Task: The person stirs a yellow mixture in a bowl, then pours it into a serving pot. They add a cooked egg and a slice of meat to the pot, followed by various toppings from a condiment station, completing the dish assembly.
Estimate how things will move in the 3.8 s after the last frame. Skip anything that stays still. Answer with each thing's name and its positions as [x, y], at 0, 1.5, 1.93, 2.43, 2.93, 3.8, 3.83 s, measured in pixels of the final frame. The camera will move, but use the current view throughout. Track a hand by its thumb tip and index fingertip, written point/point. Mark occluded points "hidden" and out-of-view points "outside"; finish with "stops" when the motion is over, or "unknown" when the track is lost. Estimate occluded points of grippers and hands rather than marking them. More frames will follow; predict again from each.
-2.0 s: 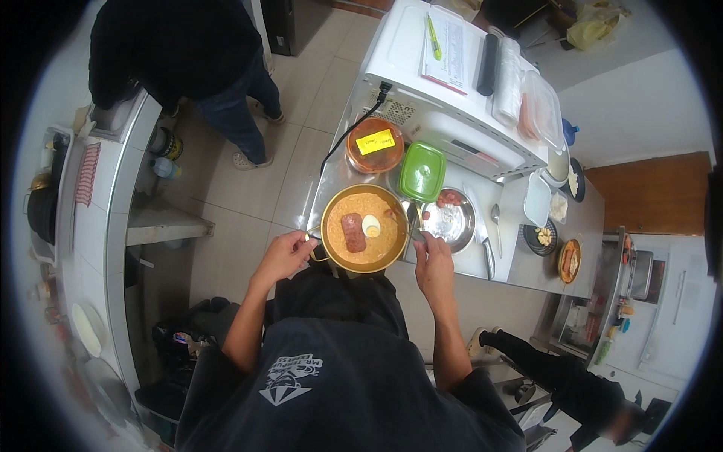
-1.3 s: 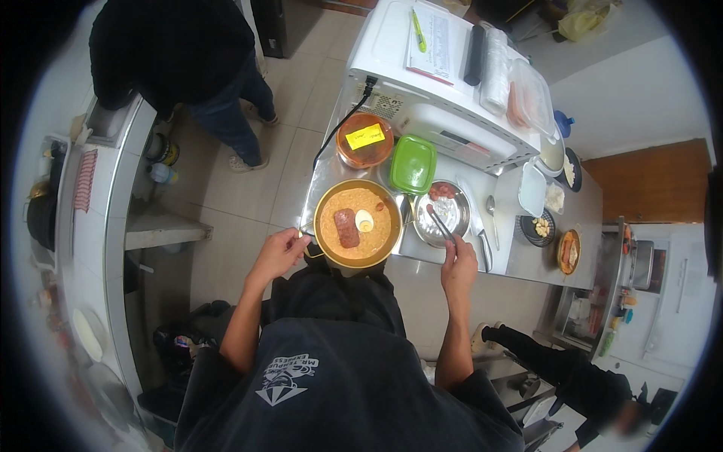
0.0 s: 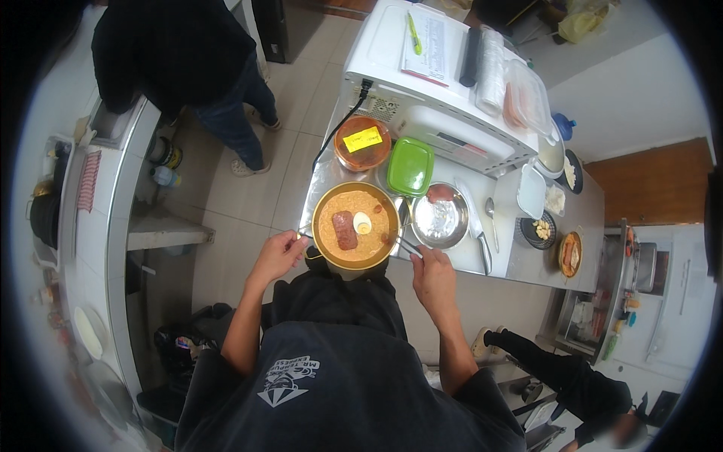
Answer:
metal serving tongs: [406, 245] [443, 213] [439, 229] [387, 263] [440, 237] [381, 259] [376, 261]
sausage slice: hidden [431, 195] [425, 214] [369, 254] stops
right hand: [416, 256]/[419, 247] [451, 229]/[454, 223] [450, 248]/[452, 240] [403, 276]/[403, 267] [441, 255]/[444, 247] [406, 270]/[407, 259] [399, 273]/[399, 261]

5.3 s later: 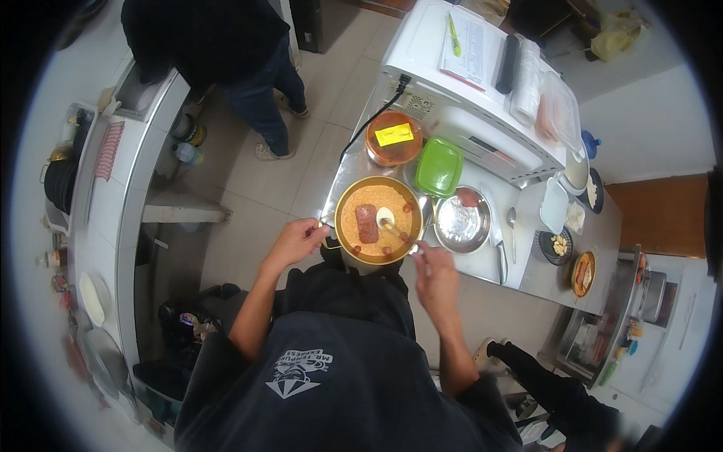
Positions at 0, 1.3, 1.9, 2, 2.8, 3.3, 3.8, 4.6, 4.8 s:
metal serving tongs: [401, 235] [475, 217] [369, 216] [372, 215] [481, 223] [385, 204] [485, 224] [417, 207] [434, 209]
sausage slice: [383, 223] [345, 219] stops
sausage slice: hidden [467, 200] [350, 204] [351, 203] stops
sausage slice: hidden hidden hidden hidden [469, 205] [366, 189] stops
sausage slice: hidden hidden hidden hidden hidden [478, 199] [478, 199] [396, 189] [392, 190]
right hand: [421, 256]/[424, 244] [477, 233]/[483, 227] [380, 232]/[385, 218] [386, 235]/[392, 221] [478, 243]/[485, 236] [396, 223]/[402, 210] [486, 243]/[494, 238] [423, 224]/[428, 215] [429, 227]/[436, 217]

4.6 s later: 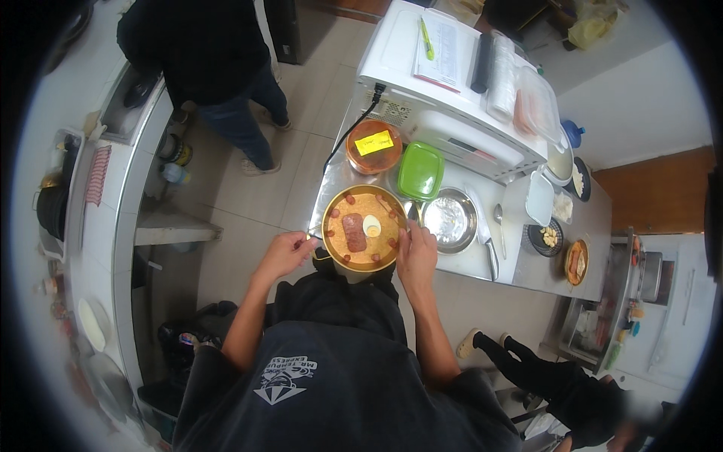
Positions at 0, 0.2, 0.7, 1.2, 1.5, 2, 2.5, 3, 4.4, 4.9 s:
gold pot of noodles with boiled egg: [365, 228] [365, 228] [366, 226] [368, 225] [364, 227] [402, 264] [519, 311] [555, 299] [607, 259] [609, 249]
gold pot of rice with fried egg: [576, 262] [576, 262] [576, 262] [576, 262] [576, 262] [576, 262] [576, 262] [576, 262] [553, 270] [558, 277]
metal serving tongs: [396, 217] [413, 218] [456, 220] stops
left hand: [315, 243]/[308, 253] [316, 242]/[308, 253] [320, 223]/[320, 233] [318, 224]/[322, 235] [313, 224]/[319, 235] [319, 248]/[326, 260] [451, 277]/[448, 287] [507, 269]/[501, 278] [566, 237]/[561, 246] [574, 226]/[569, 236]
right hand: [404, 233]/[409, 223] [411, 235]/[417, 224] [462, 243]/[472, 236] [421, 221]/[425, 211] [419, 222]/[422, 211] [503, 287]/[500, 294] [572, 372]/[566, 367] [570, 354]/[580, 343] [538, 291]/[534, 290] [560, 294]/[551, 292]

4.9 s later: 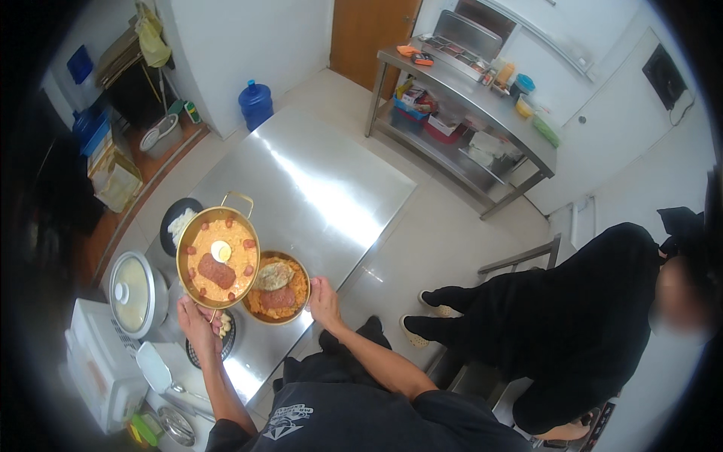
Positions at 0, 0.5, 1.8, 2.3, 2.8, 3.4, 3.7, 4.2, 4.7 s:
gold pot of noodles with boiled egg: [218, 258] [295, 154] [433, 68] [432, 70] [434, 81] stops
gold pot of rice with fried egg: [277, 287] [343, 213] [474, 89] [464, 93] [462, 100] stops
left hand: [183, 295]/[197, 298] [247, 188]/[260, 196] [416, 68]/[418, 74] [420, 74]/[419, 79] [366, 88]/[363, 94] [333, 118]/[327, 123] [335, 117]/[329, 122] [355, 96]/[353, 102] [421, 45]/[421, 42]
right hand: [315, 278]/[310, 282] [379, 207]/[370, 212] [483, 103]/[480, 106] [461, 106]/[462, 113] [420, 160]/[423, 163] [405, 162]/[401, 168] [405, 158]/[401, 164] [418, 133]/[410, 139] [444, 50]/[441, 44]

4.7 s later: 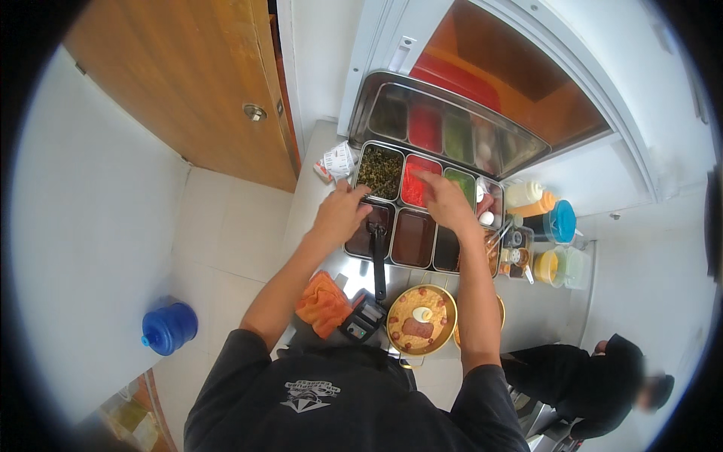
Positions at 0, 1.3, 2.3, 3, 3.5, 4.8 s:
pinch of seaweed flakes: hidden [382, 178] [418, 324] [417, 316] stops
left hand: [365, 207]/[362, 196] [365, 204]/[359, 189] [271, 367]/[272, 365] [354, 339]/[369, 321] [360, 329]/[370, 298] [329, 291]/[327, 287]
right hand: [430, 195]/[414, 176] [382, 179]/[381, 171] [424, 330]/[422, 323] [422, 328]/[422, 322] [435, 323]/[432, 318] [375, 197]/[375, 197]

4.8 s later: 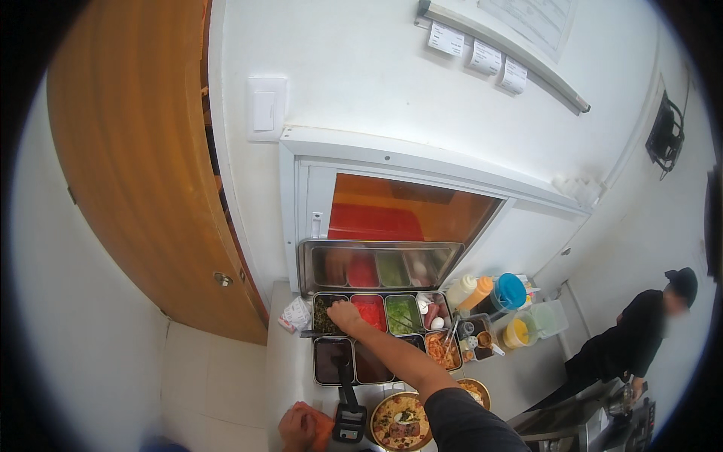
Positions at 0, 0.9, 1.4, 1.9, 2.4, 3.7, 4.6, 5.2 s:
pinch of seaweed flakes: hidden [335, 313] [474, 374] [467, 400] [477, 402] hidden hidden hidden
right hand: [333, 316]/[334, 315] [334, 308]/[333, 308] [476, 371]/[474, 366] [469, 401]/[468, 400] [487, 404]/[485, 402] [409, 353]/[405, 345] [347, 314]/[347, 314] [341, 316]/[338, 313]

